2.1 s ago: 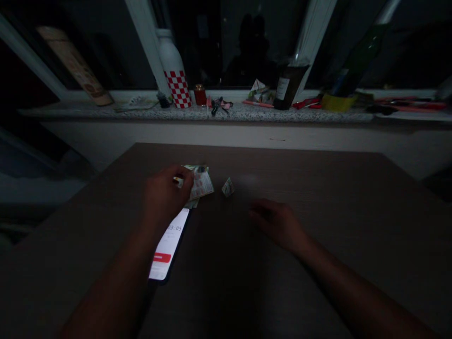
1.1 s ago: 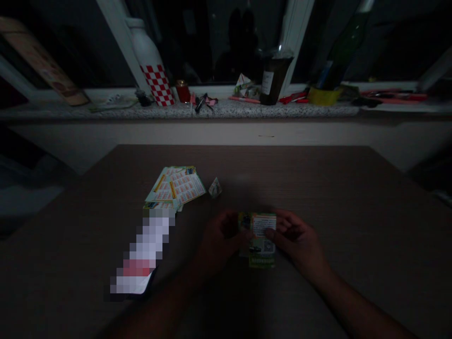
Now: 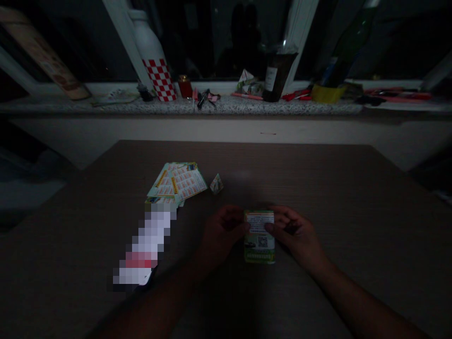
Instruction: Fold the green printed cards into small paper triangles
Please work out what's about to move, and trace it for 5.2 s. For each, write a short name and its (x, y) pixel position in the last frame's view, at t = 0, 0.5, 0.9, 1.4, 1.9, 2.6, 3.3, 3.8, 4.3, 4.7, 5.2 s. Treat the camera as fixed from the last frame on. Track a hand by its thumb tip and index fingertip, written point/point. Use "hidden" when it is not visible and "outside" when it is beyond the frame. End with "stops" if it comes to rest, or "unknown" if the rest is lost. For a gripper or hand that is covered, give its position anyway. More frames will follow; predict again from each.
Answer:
green printed card: (259, 235) (259, 237) (259, 237) (256, 233) (248, 233) (249, 235) (250, 233) (255, 218) (257, 223) stops
left hand: (251, 225)/(242, 215) (251, 226)/(238, 219) (252, 225)/(238, 217) (247, 222)/(233, 214) (237, 221)/(233, 218) (237, 221)/(234, 218) (238, 220)/(234, 217) (242, 217)/(232, 206) (251, 232)/(253, 224) (255, 231)/(255, 230) (255, 233)/(255, 234)
right hand: (267, 224)/(268, 211) (266, 225)/(269, 211) (266, 225)/(269, 210) (265, 226)/(269, 208) (267, 222)/(269, 206) (265, 237)/(259, 218) (269, 257)/(258, 210) (271, 221)/(270, 222) (269, 231)/(266, 230) (266, 235)/(262, 234) (264, 237)/(261, 238)

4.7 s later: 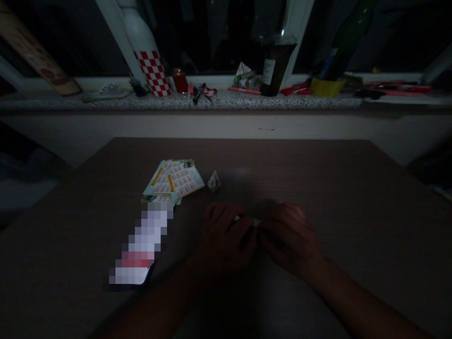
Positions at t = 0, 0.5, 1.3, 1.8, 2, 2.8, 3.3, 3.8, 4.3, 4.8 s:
green printed card: (256, 222) (255, 223) (255, 226) (254, 221) (262, 219) (259, 225) (259, 228) (261, 231) (261, 226) (257, 217)
left hand: (252, 228)/(252, 227) (252, 230)/(252, 231) (248, 225)/(249, 226) (233, 214)/(234, 214) (222, 209)/(222, 210) (251, 234)/(253, 238) (251, 236)/(253, 240) (259, 239)/(259, 242) (251, 234)/(253, 237) (245, 229)/(246, 229)
right hand: (263, 232)/(259, 231) (262, 234)/(259, 235) (261, 238)/(262, 240) (266, 237)/(266, 239) (274, 233)/(274, 237) (268, 233)/(268, 233) (269, 232)/(267, 231) (268, 233)/(267, 235) (282, 220)/(283, 222) (271, 226)/(270, 227)

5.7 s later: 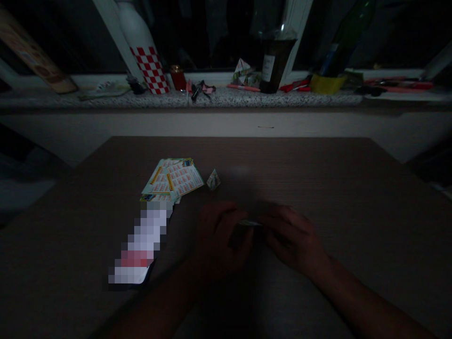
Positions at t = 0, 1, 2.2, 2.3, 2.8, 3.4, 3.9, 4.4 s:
green printed card: (250, 223) (255, 227) (262, 225) (262, 224) (257, 219) (269, 229) (262, 225) (252, 220)
left hand: (247, 230)/(247, 218) (246, 227)/(244, 230) (252, 235)/(252, 239) (251, 233)/(251, 237) (239, 215)/(237, 218) (253, 247)/(252, 215) (249, 232)/(243, 229) (237, 215)/(232, 214)
right hand: (266, 231)/(258, 223) (262, 238)/(262, 240) (277, 221)/(280, 225) (278, 218)/(281, 223) (270, 216)/(265, 212) (275, 218)/(270, 214) (267, 231)/(265, 229) (280, 221)/(276, 211)

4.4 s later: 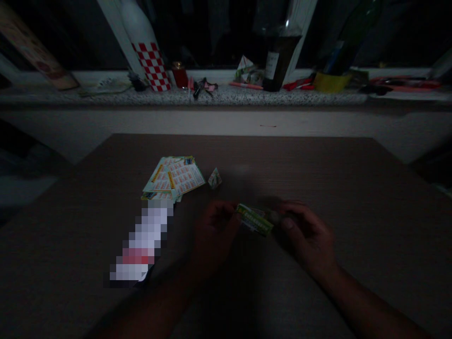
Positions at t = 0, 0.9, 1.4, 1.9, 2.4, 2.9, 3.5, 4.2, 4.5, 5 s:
green printed card: (254, 219) (266, 235) (263, 237) (263, 238) (260, 237) (258, 237) (255, 235) (253, 230) (253, 229) (251, 225)
left hand: (239, 214)/(234, 213) (256, 229)/(254, 217) (257, 229)/(257, 228) (256, 227)/(258, 229) (253, 227)/(256, 227) (250, 222)/(252, 226) (247, 220)/(249, 223) (245, 216)/(245, 219) (244, 214)/(244, 218) (241, 212)/(241, 214)
right hand: (282, 221)/(279, 210) (271, 229)/(266, 226) (268, 228)/(265, 223) (268, 230)/(266, 226) (270, 229)/(269, 229) (269, 230)/(267, 224) (267, 229)/(265, 228) (264, 227)/(264, 232) (262, 231)/(261, 236) (263, 229)/(261, 231)

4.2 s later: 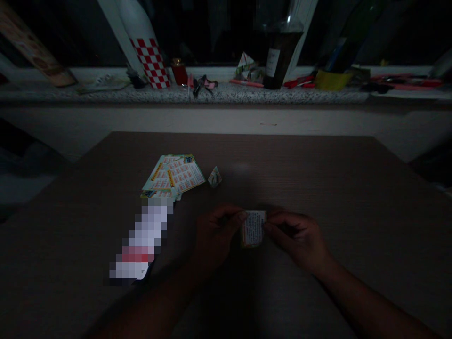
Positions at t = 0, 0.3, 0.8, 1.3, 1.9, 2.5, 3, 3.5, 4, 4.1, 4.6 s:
green printed card: (253, 229) (253, 228) (251, 223) (250, 219) (250, 219) (258, 235) (260, 235) (263, 241) stops
left hand: (245, 214)/(245, 218) (244, 213)/(245, 216) (241, 211)/(241, 213) (239, 209)/(239, 212) (238, 210)/(239, 213) (251, 225)/(254, 226) (250, 224)/(254, 224) (251, 229)/(252, 227) (259, 233)/(263, 232) stops
right hand: (264, 226)/(264, 230) (262, 230)/(261, 234) (263, 228)/(261, 230) (262, 228)/(261, 231) (262, 230)/(261, 228) (270, 227)/(268, 224) (273, 226)/(272, 226) (275, 228)/(273, 228) (272, 232)/(270, 230) stops

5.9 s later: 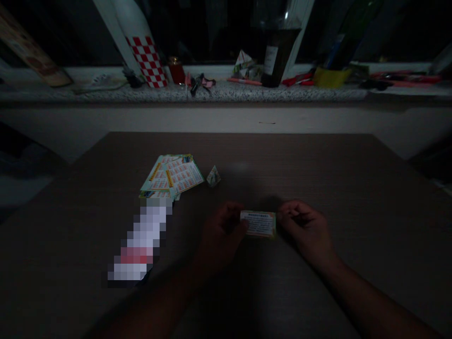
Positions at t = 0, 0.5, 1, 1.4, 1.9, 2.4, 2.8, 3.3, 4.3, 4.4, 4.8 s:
left hand: (248, 221)/(245, 211) (256, 233)/(253, 212) (259, 229)/(253, 215) (247, 219)/(246, 200) (242, 233)/(260, 215) (243, 232)/(257, 223) (242, 237)/(258, 226) (244, 240)/(252, 237) (251, 220)/(248, 220) stops
right hand: (277, 215)/(279, 216) (270, 213)/(273, 208) (269, 222)/(271, 200) (272, 215)/(273, 196) (273, 218)/(268, 198) (272, 217)/(264, 201) (268, 222)/(256, 219) (264, 232)/(253, 222) (261, 228)/(255, 218) (261, 228)/(254, 218) (265, 231)/(255, 218)

